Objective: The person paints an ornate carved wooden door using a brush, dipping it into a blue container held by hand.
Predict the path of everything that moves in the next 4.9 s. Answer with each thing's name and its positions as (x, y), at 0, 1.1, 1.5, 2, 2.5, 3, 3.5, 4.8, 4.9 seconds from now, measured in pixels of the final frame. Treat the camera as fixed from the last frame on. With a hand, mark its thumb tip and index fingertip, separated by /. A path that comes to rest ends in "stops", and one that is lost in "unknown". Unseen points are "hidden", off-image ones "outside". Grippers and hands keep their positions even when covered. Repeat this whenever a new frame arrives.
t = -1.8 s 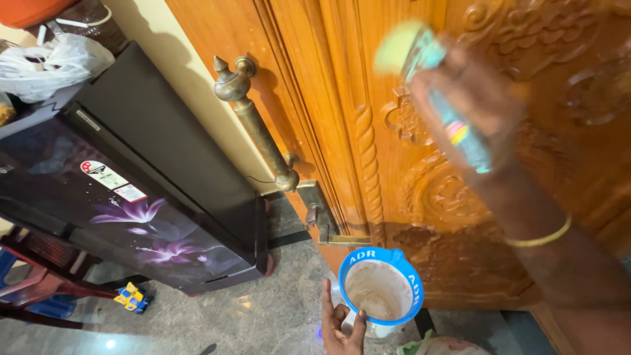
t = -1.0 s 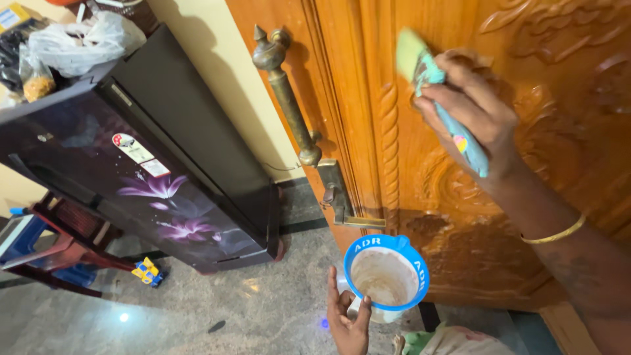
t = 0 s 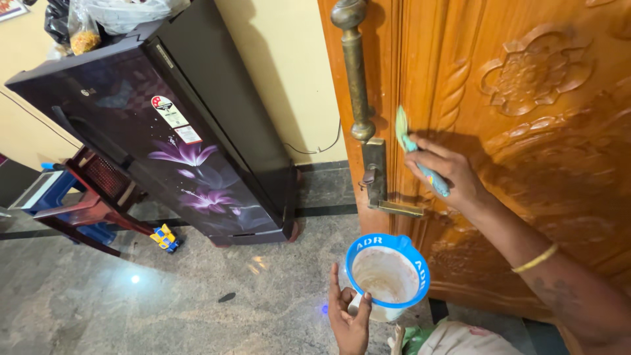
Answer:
paintbrush with light blue handle: (418, 158) (408, 152) (397, 162) (434, 203) (416, 214) (417, 188) (452, 117) (453, 232) (465, 219)
plastic mug with blue ADR rim: (385, 275) (386, 283) (391, 287) (387, 295) (383, 300) (376, 304) (380, 296) (406, 286) (410, 285)
left hand: (368, 297)/(334, 268) (367, 302)/(336, 271) (370, 306)/(339, 273) (368, 312)/(337, 280) (362, 317)/(333, 282) (355, 322)/(327, 286) (356, 312)/(332, 277) (386, 300)/(365, 264) (389, 298)/(368, 262)
right hand: (410, 167)/(408, 154) (403, 163)/(395, 155) (396, 168)/(391, 164) (429, 213)/(421, 202) (410, 217)/(410, 210) (410, 198)/(412, 188) (435, 120)/(446, 109) (444, 236)/(446, 226) (453, 221)/(456, 210)

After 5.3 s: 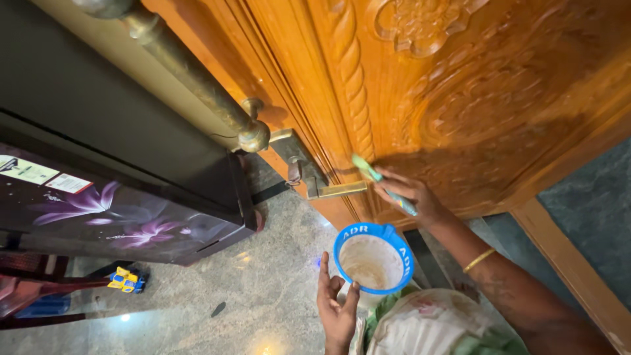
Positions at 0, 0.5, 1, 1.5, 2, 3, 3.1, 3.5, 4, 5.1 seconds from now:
paintbrush with light blue handle: (385, 184) (428, 157) (408, 174) (408, 186) (429, 183) (489, 185) (468, 186) (439, 185) (462, 174) (442, 177)
plastic mug with blue ADR rim: (373, 262) (381, 257) (387, 259) (382, 261) (386, 269) (382, 271) (387, 271) (397, 262) (414, 245) (431, 238)
left hand: (357, 288)/(324, 255) (366, 281)/(332, 252) (370, 284)/(337, 253) (366, 286)/(332, 257) (369, 294)/(336, 264) (363, 293)/(335, 260) (366, 293)/(338, 260) (377, 285)/(347, 251) (393, 267)/(360, 233) (413, 263)/(374, 232)
right hand: (381, 199)/(377, 188) (421, 164)/(425, 157) (410, 185)/(404, 169) (408, 198)/(404, 184) (427, 196)/(422, 185) (479, 190)/(483, 180) (455, 191)/(457, 180) (436, 199)/(433, 183) (456, 185)/(455, 168) (438, 193)/(429, 173)

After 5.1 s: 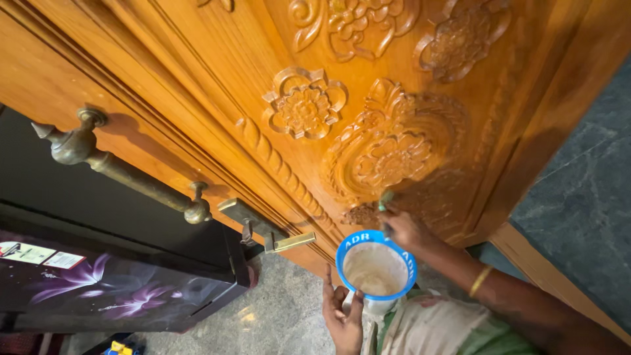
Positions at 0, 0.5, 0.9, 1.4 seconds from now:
paintbrush with light blue handle: (385, 212) (405, 206) (442, 190) (430, 199)
plastic mug with blue ADR rim: (376, 268) (377, 265) (385, 264) (393, 265)
left hand: (361, 293)/(327, 268) (363, 292)/(330, 263) (370, 290)/(337, 263) (377, 292)/(344, 263)
right hand: (383, 226)/(373, 209) (407, 222)/(399, 205) (439, 199)/(434, 185) (434, 220)/(427, 205)

